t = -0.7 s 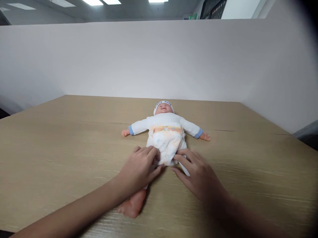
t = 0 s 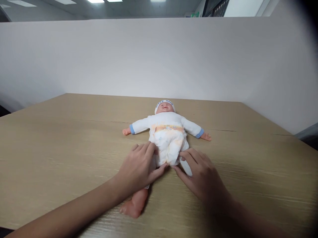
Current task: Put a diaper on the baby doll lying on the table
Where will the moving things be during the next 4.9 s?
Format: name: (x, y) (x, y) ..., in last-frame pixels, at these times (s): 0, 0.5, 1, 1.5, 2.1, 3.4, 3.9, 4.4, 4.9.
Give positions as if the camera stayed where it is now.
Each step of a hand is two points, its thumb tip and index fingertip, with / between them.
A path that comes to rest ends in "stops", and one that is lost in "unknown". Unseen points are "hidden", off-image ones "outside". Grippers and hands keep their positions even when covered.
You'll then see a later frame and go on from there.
left hand: (168, 165)/(156, 159) (163, 161)/(161, 162) (163, 161)/(161, 162) (169, 164)/(160, 156) (166, 161)/(162, 156) (159, 160)/(162, 155) (167, 161)/(169, 146) (166, 155)/(168, 148) (165, 156)/(166, 149)
right hand: (176, 164)/(179, 160) (177, 167)/(175, 163) (175, 164)/(181, 158) (175, 163)/(185, 158) (175, 165)/(183, 168) (177, 161)/(182, 164) (177, 160)/(180, 162) (177, 160)/(178, 157) (175, 159)/(179, 163)

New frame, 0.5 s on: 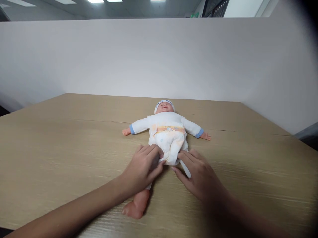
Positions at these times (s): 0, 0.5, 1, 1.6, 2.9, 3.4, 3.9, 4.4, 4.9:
left hand: (163, 161)/(161, 161) (163, 161)/(161, 162) (169, 164)/(160, 156) (165, 161)/(162, 156) (159, 159)/(162, 155) (167, 161)/(169, 145) (165, 155)/(168, 147) (164, 155)/(165, 149) (162, 152)/(164, 148)
right hand: (177, 167)/(175, 163) (175, 164)/(181, 158) (175, 163)/(185, 158) (174, 165)/(183, 168) (177, 160)/(182, 163) (176, 160)/(180, 162) (177, 159)/(177, 156) (175, 159)/(179, 163) (177, 157)/(176, 157)

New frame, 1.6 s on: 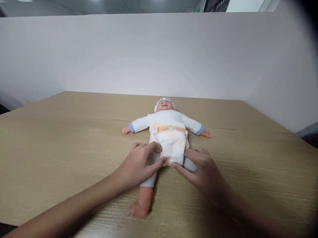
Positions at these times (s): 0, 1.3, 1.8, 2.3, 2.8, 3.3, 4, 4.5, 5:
left hand: (166, 159)/(163, 154) (160, 157)/(162, 153) (168, 159)/(170, 143) (166, 153)/(169, 146) (165, 153)/(166, 147) (163, 150)/(165, 146) (168, 167)/(168, 161) (168, 171)/(168, 159) (162, 171)/(165, 163)
right hand: (175, 163)/(183, 166) (178, 158)/(182, 161) (177, 158)/(181, 160) (177, 157)/(178, 154) (176, 157)/(179, 161) (178, 155)/(177, 155) (173, 166)/(170, 156) (173, 171)/(170, 155) (175, 169)/(174, 164)

